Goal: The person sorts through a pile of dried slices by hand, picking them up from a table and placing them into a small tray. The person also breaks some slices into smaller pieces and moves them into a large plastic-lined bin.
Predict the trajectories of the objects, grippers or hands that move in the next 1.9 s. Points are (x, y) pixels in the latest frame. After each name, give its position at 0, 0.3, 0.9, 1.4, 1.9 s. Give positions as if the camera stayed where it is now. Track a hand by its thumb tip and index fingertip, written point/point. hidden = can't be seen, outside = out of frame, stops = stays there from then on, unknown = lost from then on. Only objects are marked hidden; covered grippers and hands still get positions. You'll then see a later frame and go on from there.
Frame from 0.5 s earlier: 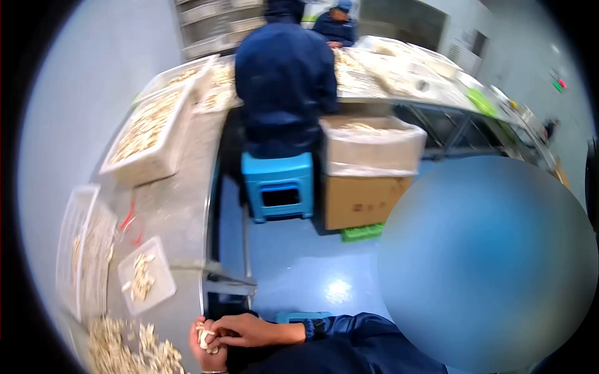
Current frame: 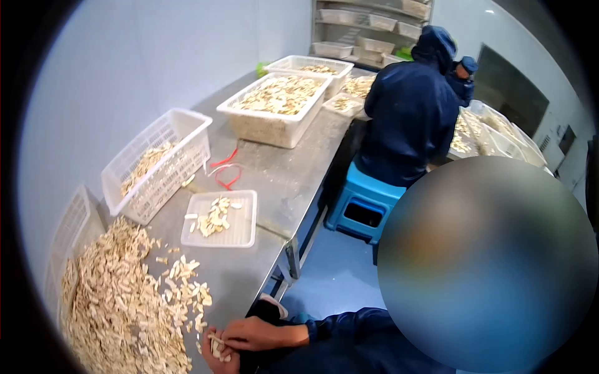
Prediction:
handful of dried slices: (218, 347) (203, 355) (181, 362) outside outside
left hand: (209, 343)/(213, 331) (189, 339)/(197, 331) (177, 346)/(182, 344) (179, 365)/(181, 365) (174, 369)/(178, 367)
right hand: (231, 344)/(226, 339) (210, 353)/(205, 349) (182, 366)/(173, 359) outside/(165, 367) (165, 360)/(160, 354)

